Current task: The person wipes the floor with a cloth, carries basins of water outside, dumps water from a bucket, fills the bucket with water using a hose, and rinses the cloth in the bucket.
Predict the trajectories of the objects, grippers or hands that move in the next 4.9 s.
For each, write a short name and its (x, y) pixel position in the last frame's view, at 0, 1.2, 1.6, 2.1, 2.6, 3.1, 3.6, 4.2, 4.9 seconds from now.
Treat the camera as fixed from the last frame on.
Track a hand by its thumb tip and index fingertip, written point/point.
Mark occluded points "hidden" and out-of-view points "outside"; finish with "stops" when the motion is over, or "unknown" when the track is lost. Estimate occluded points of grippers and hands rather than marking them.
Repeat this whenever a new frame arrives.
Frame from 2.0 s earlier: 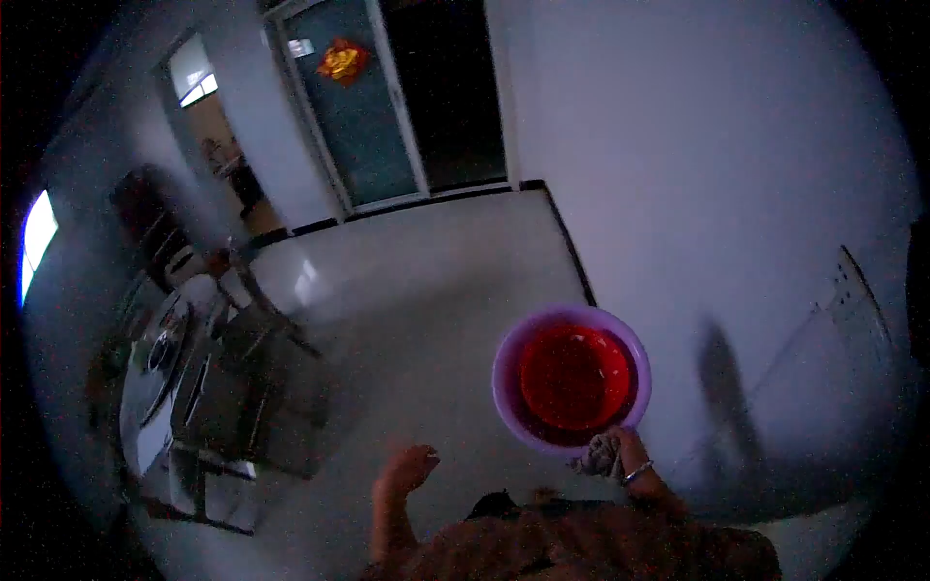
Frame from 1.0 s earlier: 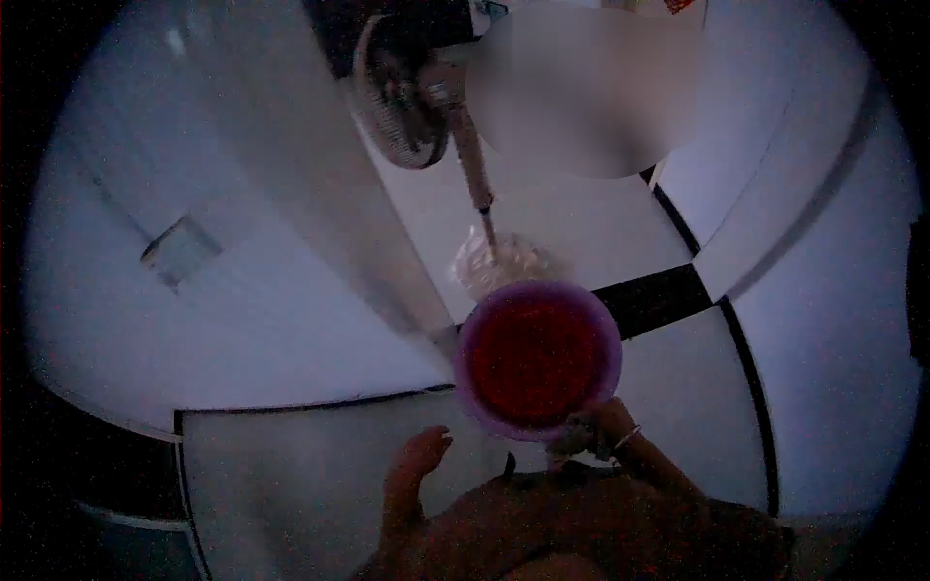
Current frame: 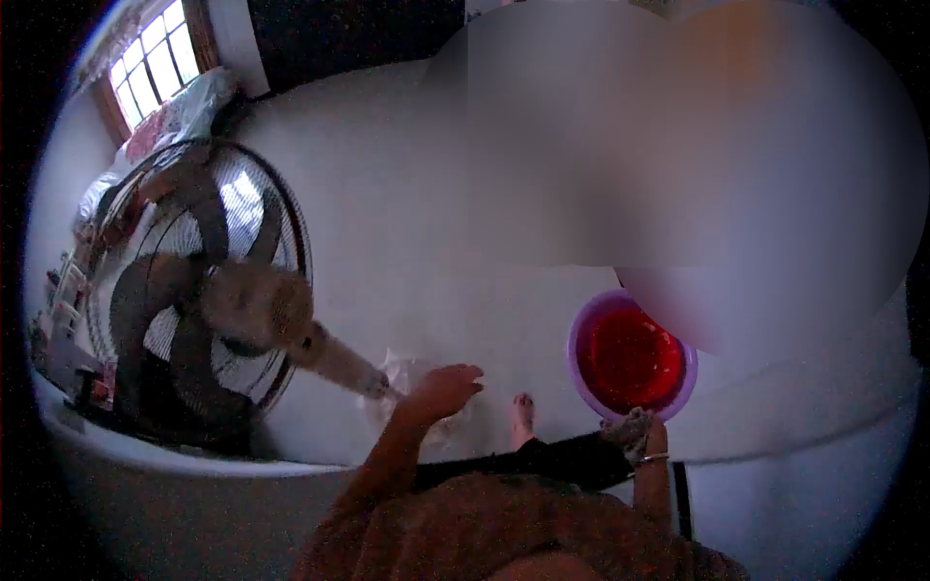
purple basin with nested red basin: (632, 357) (460, 118) (434, 75) (418, 61) (402, 50) (392, 43) (387, 40) (382, 31) (376, 36)
gray cloth: (628, 433) (479, 141) (447, 86) (428, 70) (410, 56) (398, 48) (392, 45) (385, 34) (378, 38)
left hand: (478, 388)/(477, 373) (389, 156)/(386, 159) (359, 148)/(355, 152) (377, 73)/(376, 75) (346, 87)/(344, 90) (357, 51)/(361, 51) (342, 53)/(342, 54) (351, 25)/(352, 24) (341, 21)/(339, 21)
right hand: (650, 409)/(638, 410) (484, 128)/(479, 134) (451, 79)/(447, 81) (432, 64)/(430, 65) (412, 53)/(410, 54) (402, 43)/(399, 46) (396, 42)/(394, 43) (390, 31)/(388, 32) (382, 36)/(380, 37)

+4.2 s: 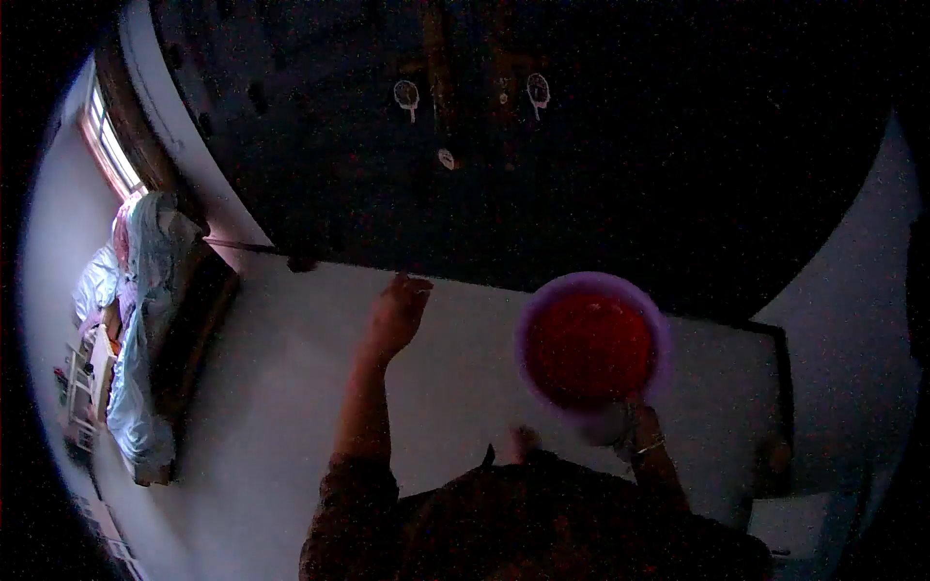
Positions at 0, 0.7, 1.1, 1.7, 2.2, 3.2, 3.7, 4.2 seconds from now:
purple basin with nested red basin: (593, 347) (549, 257) (559, 243) (555, 233) (539, 221) (607, 167) (536, 124) hidden
gray cloth: (607, 424) (560, 310) (569, 297) (584, 277) (581, 260) (628, 204) (563, 154) hidden
dark metal door with copper ornament: (334, 123) (342, 123) (348, 132) (332, 155) (248, 191) (368, 124) (344, 125) hidden
left hand: (418, 299)/(426, 290) (409, 105)/(405, 103) (409, 103)/(402, 102) (358, 150)/(367, 150) (350, 323)/(348, 321) (487, 276)/(467, 285) (469, 299)/(448, 328) unknown
right hand: (634, 402)/(624, 412) (575, 285)/(566, 291) (587, 274)/(578, 280) (589, 258)/(582, 266) (578, 241)/(572, 250) (625, 190)/(621, 197) (566, 143)/(563, 144) unknown

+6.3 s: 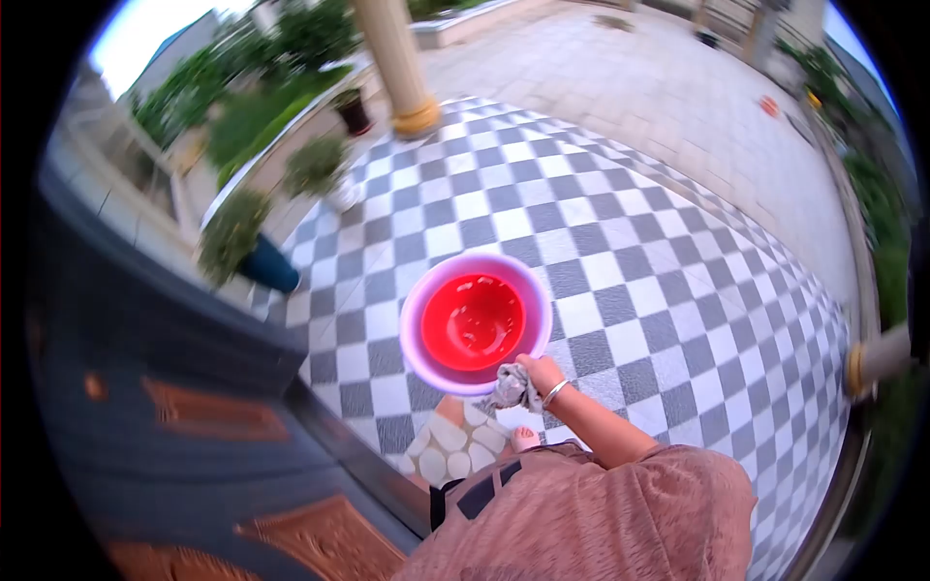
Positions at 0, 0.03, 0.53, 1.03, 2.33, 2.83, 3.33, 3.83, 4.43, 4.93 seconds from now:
purple basin with nested red basin: (481, 321) (484, 318) (627, 251) (721, 225) (762, 127) (757, 116) (747, 105) (743, 88) (749, 75) (748, 64)
gray cloth: (515, 387) (518, 385) (630, 314) (704, 262) (756, 139) (754, 127) (744, 113) (740, 93) (744, 77) (744, 66)

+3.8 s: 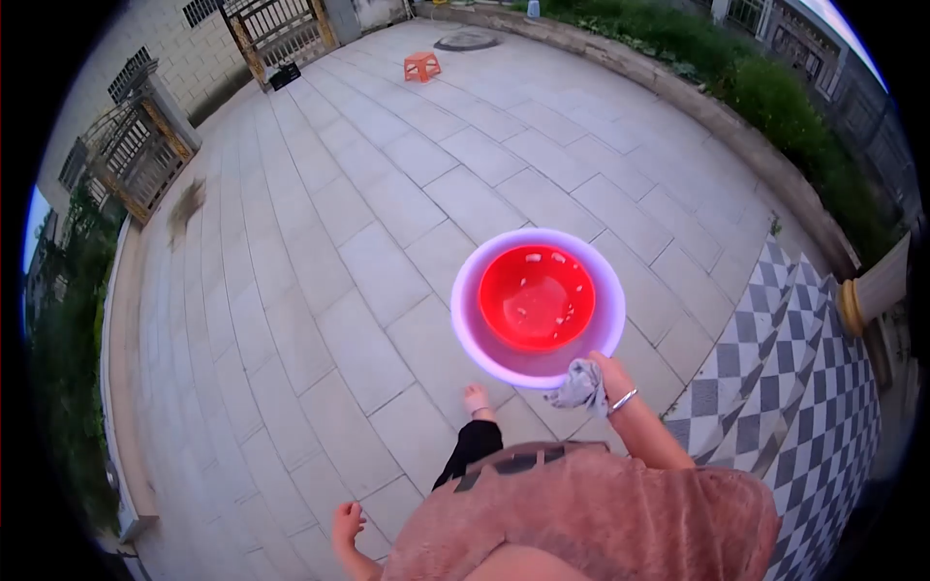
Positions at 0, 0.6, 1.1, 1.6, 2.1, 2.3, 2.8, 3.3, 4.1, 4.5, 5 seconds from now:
purple basin with nested red basin: (538, 305) (420, 115) (374, 72) (361, 46) (352, 34) (351, 31) (355, 20) (359, 14) outside outside outside
gray cloth: (578, 386) (424, 149) (371, 91) (355, 59) (343, 44) (342, 41) (346, 27) (350, 20) (375, 3) outside outside
left hand: (353, 505)/(355, 504) (309, 185)/(310, 187) (272, 177)/(273, 183) (305, 83)/(307, 84) (292, 89)/(291, 92) (305, 63)/(306, 65) (318, 51)/(319, 53) (326, 36)/(327, 38) (343, 21)/(343, 23) (364, 3)/(364, 5) (378, 1)/(378, 3)
right hand: (587, 357)/(579, 364) (437, 132)/(432, 139) (380, 81)/(376, 86) (362, 52)/(359, 56) (351, 38)/(348, 41) (349, 36)/(347, 38) (353, 23)/(350, 25) (356, 16)/(354, 18) (379, 1)/(377, 1) outside outside

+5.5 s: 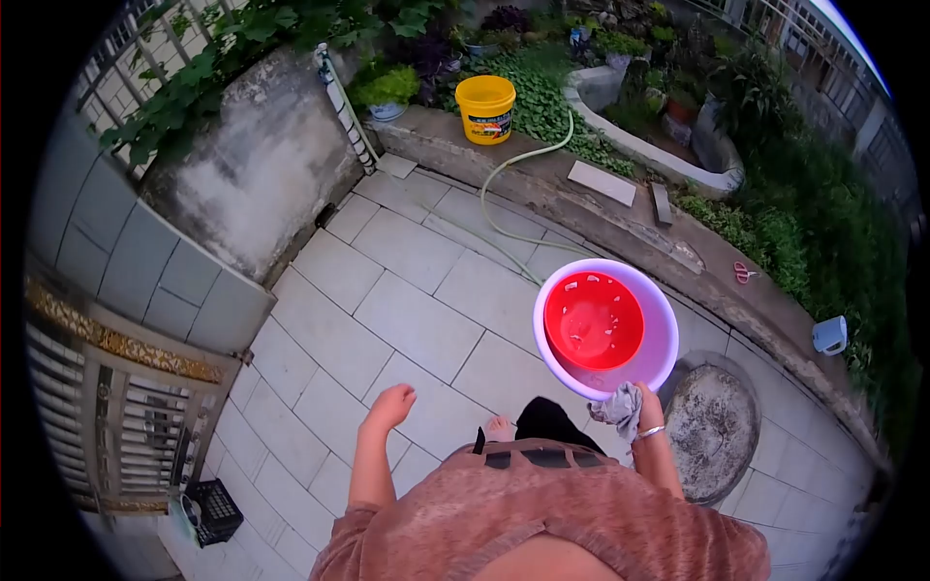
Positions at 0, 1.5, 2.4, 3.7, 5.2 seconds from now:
purple basin with nested red basin: (604, 328) (523, 107) (536, 136) (526, 123) (526, 123)
gray cloth: (618, 410) (507, 126) (513, 152) (471, 71) (463, 86)
yellow plastic bucket: (485, 109) (485, 109) (471, 101) (464, 70) (441, 69)
left hand: (415, 395)/(414, 392) (429, 105)/(431, 109) (451, 94)/(453, 99) (452, 48)/(449, 54) (471, 55)/(465, 57)
right hand: (634, 381)/(627, 386) (519, 119)/(514, 119) (524, 149)/(521, 150) (485, 68)/(478, 69) (470, 86)/(465, 83)

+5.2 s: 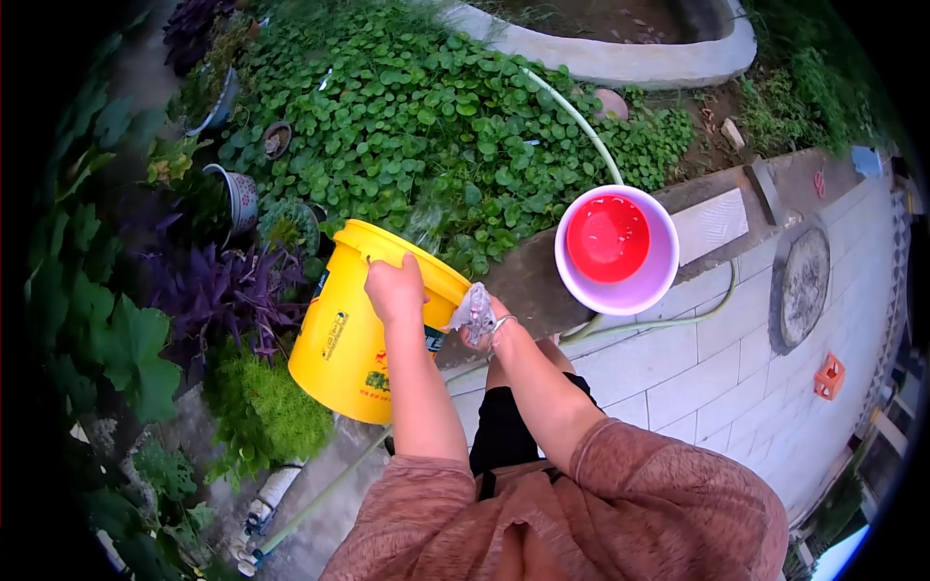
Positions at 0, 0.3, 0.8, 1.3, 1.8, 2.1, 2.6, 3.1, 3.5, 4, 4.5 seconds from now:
purple basin with nested red basin: (616, 248) (616, 248) (616, 248) (616, 248) (615, 254) (650, 253) (725, 237) stops
gray cloth: (472, 312) (458, 319) (476, 391) (578, 389) (630, 318) (654, 326) (705, 295) (680, 304) (680, 422) (605, 546) (584, 554)
yellow plastic bucket: (373, 320) (369, 337) (383, 340) (406, 356) stops
pale green hose: (603, 153) (603, 153) (603, 153) (603, 153) (603, 153) (603, 153) (630, 272) (667, 263) (650, 329) (577, 437) (569, 440)
left hand: (407, 255)/(401, 274) (373, 291)/(371, 310) (370, 412)/(377, 400) (426, 432)/(428, 423) (553, 368)/(557, 366) (571, 336)/(573, 335) (636, 311)/(619, 291) (642, 359)/(631, 357) (555, 428)/(560, 413) outside (238, 580)/(235, 577)
right hand: (471, 287)/(462, 298) (461, 288)/(447, 303) (460, 362)/(460, 360) (570, 364)/(570, 365) (638, 296)/(631, 303) (664, 305)/(653, 302) (715, 279)/(704, 275) (678, 266)/(663, 266) (664, 391)/(669, 388) (576, 537)/(595, 518) (554, 551)/(574, 530)

